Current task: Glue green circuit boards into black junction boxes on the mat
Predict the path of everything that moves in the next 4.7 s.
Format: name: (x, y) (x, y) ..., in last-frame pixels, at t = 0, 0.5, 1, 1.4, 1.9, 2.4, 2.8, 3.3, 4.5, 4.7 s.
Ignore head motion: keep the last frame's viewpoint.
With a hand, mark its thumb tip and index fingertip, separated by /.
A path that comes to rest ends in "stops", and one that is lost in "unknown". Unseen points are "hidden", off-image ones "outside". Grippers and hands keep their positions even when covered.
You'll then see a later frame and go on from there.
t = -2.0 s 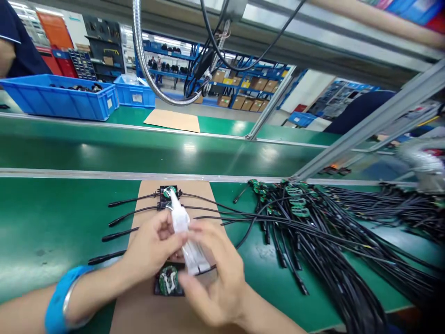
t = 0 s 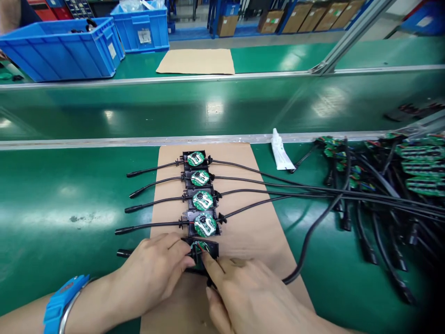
black junction box with cabled green circuit board: (202, 254) (201, 254) (199, 254) (203, 257) (208, 256) (208, 254) (207, 255) (203, 257) (205, 273) (205, 273)
left hand: (187, 255)/(191, 256) (178, 253)/(179, 263) (172, 252)/(172, 250) (185, 279)/(198, 271) (193, 287)/(204, 272) (198, 289)/(216, 259) (191, 282)/(217, 255) (180, 264)/(195, 252) (177, 225)/(178, 231) (186, 220)/(185, 226)
right hand: (216, 288)/(203, 253) (216, 287)/(201, 255) (208, 285)/(198, 256) (231, 286)/(216, 274) (230, 263)/(232, 278) (237, 267)/(237, 282) (230, 255)/(229, 260) (232, 264)/(218, 249) (251, 249)/(241, 256) (240, 242)/(236, 253)

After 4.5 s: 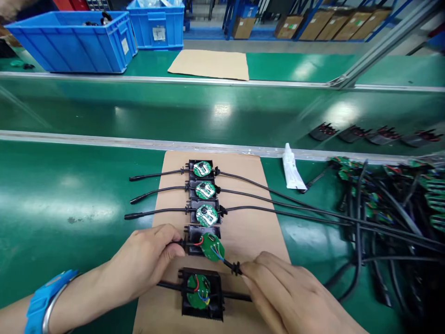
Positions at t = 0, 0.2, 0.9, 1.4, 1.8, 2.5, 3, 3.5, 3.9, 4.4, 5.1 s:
black junction box with cabled green circuit board: (208, 244) (204, 241) (203, 239) (201, 239) (201, 240) (207, 239) (210, 240) (209, 242) (206, 256) (204, 250) (204, 250)
left hand: (177, 242)/(177, 247) (186, 237)/(185, 242) (182, 236)/(190, 235) (173, 243)/(184, 238) (173, 252)/(191, 234) (197, 259)/(205, 253) (193, 264)/(216, 243) (191, 265)/(218, 241) (193, 256)/(215, 243) (181, 214)/(185, 219) (187, 214)/(188, 219)
right hand: (255, 278)/(243, 284) (242, 268)/(237, 279) (220, 264)/(204, 247) (214, 259)/(203, 249) (214, 258)/(203, 249) (228, 249)/(228, 262) (235, 250)/(230, 257) (231, 243)/(220, 244) (237, 236)/(225, 236) (249, 235)/(240, 242) (221, 223)/(211, 221)

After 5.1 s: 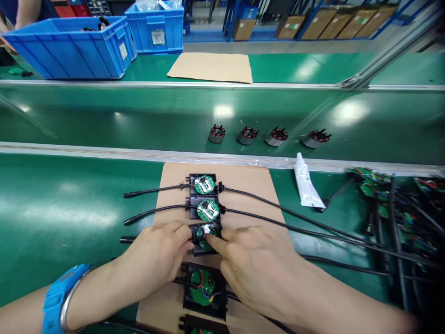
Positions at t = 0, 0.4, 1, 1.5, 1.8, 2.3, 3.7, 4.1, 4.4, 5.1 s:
black junction box with cabled green circuit board: (206, 238) (205, 238) (208, 241) (209, 239) (209, 239) (211, 241) (206, 262) stops
left hand: (186, 240)/(188, 245) (182, 243)/(184, 253) (193, 254)/(205, 251) (197, 260)/(203, 262) (195, 259)/(217, 248) (192, 268)/(219, 246) (173, 213)/(181, 215) (181, 219)/(183, 223) (182, 219)/(185, 222) (183, 231)/(187, 229)
right hand: (226, 253)/(214, 248) (222, 253)/(214, 251) (233, 264)/(217, 251) (232, 245)/(238, 266) (233, 235)/(241, 256) (232, 241)/(239, 258) (252, 235)/(233, 231) (237, 224)/(229, 232) (222, 228)/(215, 226) (218, 231)/(212, 234)

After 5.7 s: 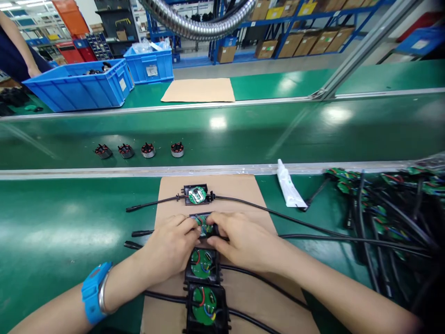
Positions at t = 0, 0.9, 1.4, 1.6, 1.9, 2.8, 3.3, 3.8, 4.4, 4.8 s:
black junction box with cabled green circuit board: (203, 226) (207, 225) (207, 226) (206, 225) (206, 226) (205, 236) (195, 240) stops
black junction box with cabled green circuit board: (197, 195) (197, 195) (197, 195) (197, 195) (197, 195) (197, 195) (198, 194) (197, 195) (195, 203) (194, 208)
left hand: (196, 240)/(202, 235) (192, 239)/(208, 234) (195, 247)/(213, 228) (196, 247)/(210, 231) (194, 249)/(214, 228) (199, 256)/(214, 235) (174, 196)/(177, 198) (185, 190)/(182, 192) (179, 201)/(184, 199) (177, 211)/(180, 215)
right hand: (215, 237)/(211, 231) (226, 225)/(229, 239) (226, 226)/(227, 241) (224, 224)/(226, 236) (224, 223)/(225, 234) (224, 228)/(223, 235) (224, 199)/(224, 203) (211, 194)/(215, 199) (203, 209)/(201, 214) (204, 215)/(200, 219)

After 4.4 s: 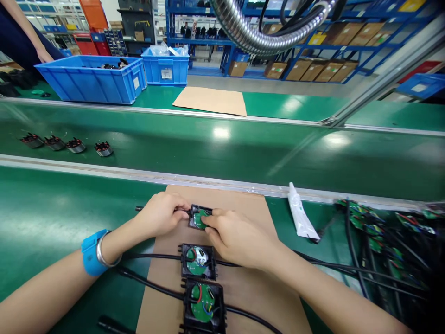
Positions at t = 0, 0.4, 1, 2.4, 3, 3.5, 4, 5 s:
black junction box with cabled green circuit board: (198, 262) (198, 262) (198, 262) (198, 262) (198, 262) (198, 262) (190, 283) (200, 257)
black junction box with cabled green circuit board: (201, 218) (200, 223) (205, 225) (209, 223) (195, 220) (190, 222) (197, 231) (203, 231)
left hand: (184, 214)/(189, 212) (181, 224)/(183, 229) (195, 234)/(201, 234) (191, 241)/(214, 227) (193, 235)/(198, 209) (181, 223)/(183, 222) (177, 244)/(179, 246) (161, 281)/(161, 248)
right hand: (211, 228)/(207, 231) (211, 235)/(205, 237) (225, 242)/(216, 230) (223, 225)/(219, 228) (198, 224)/(203, 226) (185, 236)/(189, 233) (184, 266)/(185, 254) (256, 301)/(249, 238)

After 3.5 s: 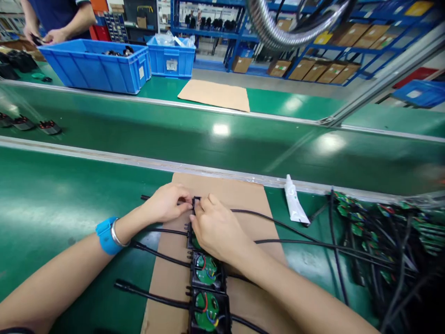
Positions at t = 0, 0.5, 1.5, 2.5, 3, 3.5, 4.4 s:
black junction box with cabled green circuit board: (207, 271) (207, 271) (207, 271) (179, 145) hidden hidden hidden
black junction box with cabled green circuit board: (196, 238) (196, 255) (210, 239) (178, 134) hidden hidden hidden
black junction box with cabled green circuit board: (197, 204) (204, 212) (216, 217) (181, 122) hidden hidden hidden
left hand: (189, 205)/(190, 205) (185, 222)/(186, 225) (173, 251)/(171, 224) (156, 130)/(155, 123) outside outside outside
right hand: (193, 215)/(195, 215) (193, 239)/(193, 231) (255, 268)/(251, 219) unknown

